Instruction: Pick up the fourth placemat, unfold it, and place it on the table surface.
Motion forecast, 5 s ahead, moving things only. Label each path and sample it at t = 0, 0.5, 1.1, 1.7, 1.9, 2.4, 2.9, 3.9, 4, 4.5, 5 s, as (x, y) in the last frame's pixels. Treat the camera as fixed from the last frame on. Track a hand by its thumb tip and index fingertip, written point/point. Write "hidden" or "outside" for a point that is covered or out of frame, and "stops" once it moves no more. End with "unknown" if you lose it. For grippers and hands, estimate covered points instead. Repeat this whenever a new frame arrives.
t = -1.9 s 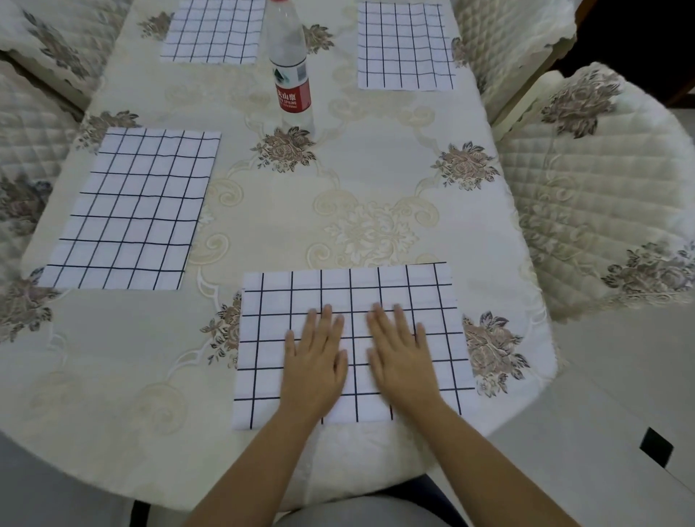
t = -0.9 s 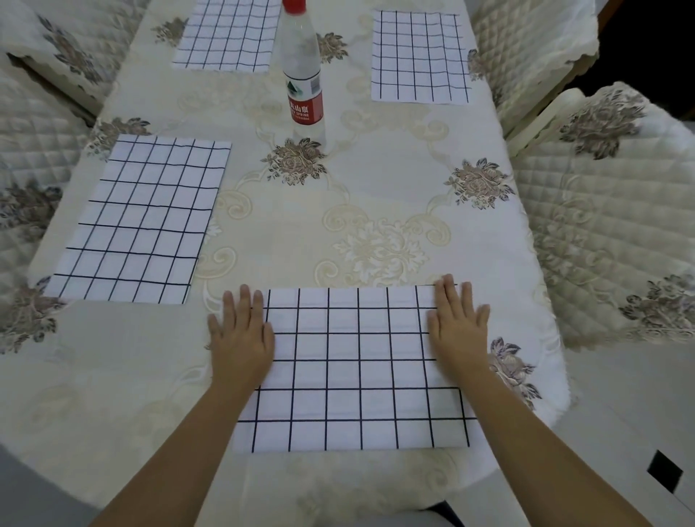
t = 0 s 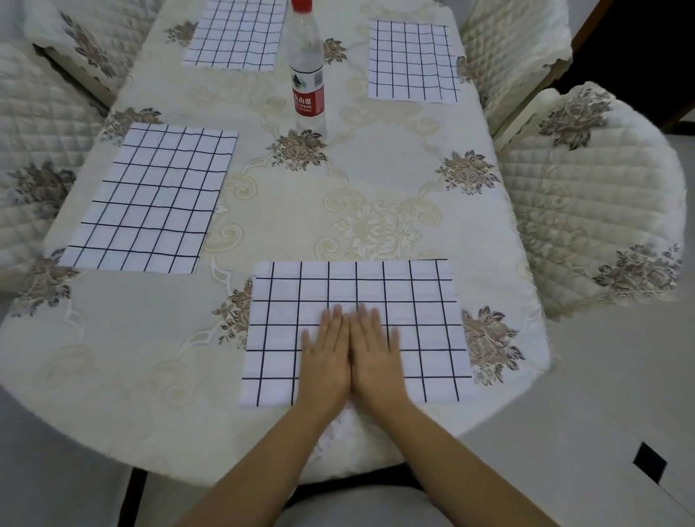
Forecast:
white grid-patterned placemat: (356, 327) (356, 327) (356, 327) (356, 327) (355, 328) (352, 312) (410, 198) (414, 217) (415, 216) (393, 216) (391, 215)
left hand: (343, 349)/(336, 314) (289, 378)/(279, 350) (293, 395)/(290, 366) (341, 418)/(352, 424) (352, 410)/(362, 406) (359, 361)/(367, 366) (436, 196)/(440, 201) (366, 210)/(361, 209) (365, 220)/(365, 219) (338, 220)/(336, 220) (352, 235)/(350, 226)
right hand: (352, 352)/(359, 319) (433, 361)/(455, 336) (410, 410)/(426, 355) (424, 419)/(399, 374) (429, 426)/(409, 400) (407, 363)/(389, 353) (442, 236)/(430, 229) (471, 223)/(471, 226) (475, 224)/(485, 225) (461, 229)/(473, 226) (453, 232)/(451, 229)

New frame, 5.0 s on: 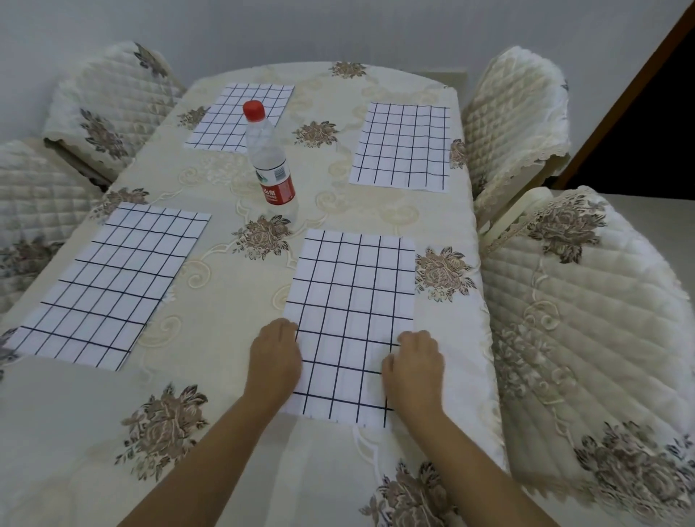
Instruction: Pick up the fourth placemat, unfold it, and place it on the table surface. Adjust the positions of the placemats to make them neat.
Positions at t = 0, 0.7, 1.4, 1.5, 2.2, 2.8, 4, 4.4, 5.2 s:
left hand: (286, 344)/(290, 331) (288, 344)/(287, 336) (303, 289)/(303, 274) (323, 284)/(325, 271) (348, 253)/(345, 233) (331, 321)/(329, 300) (98, 398)/(119, 376) (102, 346)/(117, 330) (116, 369)/(139, 316)
right hand: (401, 356)/(401, 349) (391, 355)/(385, 337) (395, 276)/(392, 273) (360, 282)/(359, 274) (359, 257)/(362, 234) (367, 321)/(371, 306) (161, 400)/(167, 378) (166, 340)/(175, 330) (143, 326)/(129, 330)

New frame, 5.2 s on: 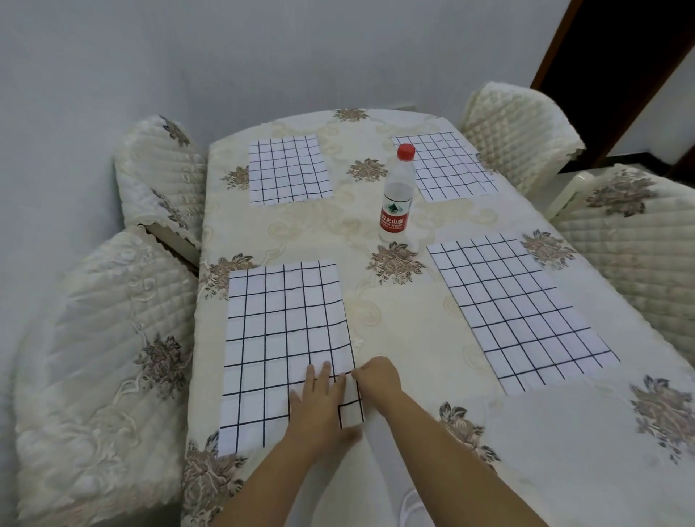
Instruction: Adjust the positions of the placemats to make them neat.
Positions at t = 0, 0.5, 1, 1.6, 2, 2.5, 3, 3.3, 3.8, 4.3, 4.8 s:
white grid-patterned placemat: (288, 346) (306, 346) (315, 346) stops
left hand: (360, 425)/(341, 369) (379, 413)/(364, 365) (391, 412)/(374, 366) (385, 402)/(373, 363) (373, 397)/(362, 362) (372, 402)/(363, 359) (334, 372)/(332, 347) (296, 352)/(294, 344) (295, 326)/(287, 306) (306, 291)/(303, 278) (299, 294)/(296, 277)
right hand: (356, 375)/(364, 379) (378, 368)/(377, 385) (389, 367)/(399, 382) (391, 363)/(396, 376) (391, 363)/(394, 381) (424, 353)/(405, 367) (344, 370)/(343, 356) (386, 352)/(391, 334) (356, 324)/(361, 303) (316, 299)/(315, 288) (315, 286)/(319, 277)

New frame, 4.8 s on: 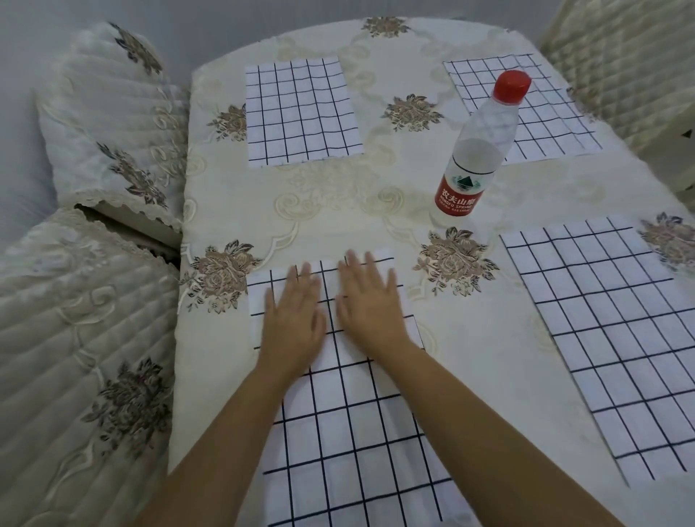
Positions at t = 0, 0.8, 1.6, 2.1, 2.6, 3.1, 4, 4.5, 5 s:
left hand: (318, 309)/(313, 279) (321, 471)/(317, 428) unknown
right hand: (342, 297)/(345, 278) (427, 453)/(423, 398) unknown

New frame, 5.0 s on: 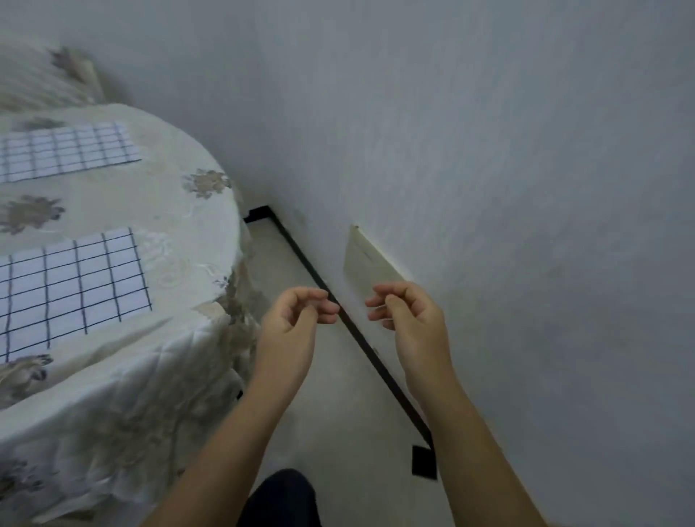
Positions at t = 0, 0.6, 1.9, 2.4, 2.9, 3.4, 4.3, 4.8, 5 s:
white grid-patterned placemat: (63, 293) (63, 293) (42, 298) (44, 279) (56, 255) (54, 262) stops
left hand: (309, 302)/(329, 297) (132, 189)/(135, 169) (73, 331)/(71, 358) (72, 317)/(60, 347) (81, 296)/(70, 296) (68, 290)/(56, 305) outside (38, 267)/(12, 286) (46, 290)/(12, 316)
right hand: (387, 296)/(373, 290) (173, 166)/(158, 161) (67, 257)/(69, 248) (63, 234)/(62, 218) (72, 217)/(74, 195) (42, 216)/(45, 213) outside (33, 262)/(5, 274) (37, 232)/(12, 241)

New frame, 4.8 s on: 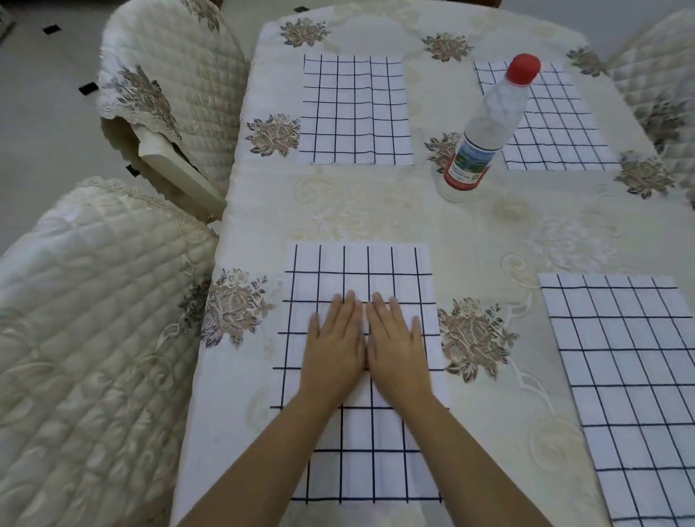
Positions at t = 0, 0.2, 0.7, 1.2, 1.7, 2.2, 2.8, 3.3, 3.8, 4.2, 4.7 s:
white grid-patterned placemat: (641, 386) (641, 386) (641, 386) (641, 386) (641, 386) (620, 387) (607, 381) (609, 365) (605, 361) (606, 354) (603, 353)
left hand: (360, 340)/(354, 312) (312, 348)/(302, 313) (360, 432)/(352, 400) (254, 452)/(256, 419) (526, 462)/(525, 429) (604, 397)/(565, 379) (554, 382)/(578, 396) (553, 361)/(584, 378) (555, 349)/(581, 370) (556, 341)/(581, 363) (550, 341)/(575, 362)
right hand: (370, 337)/(369, 308) (425, 344)/(428, 314) (378, 426)/(375, 390) (470, 448)/(464, 419) (637, 457)/(617, 441) outside outside outside outside outside outside

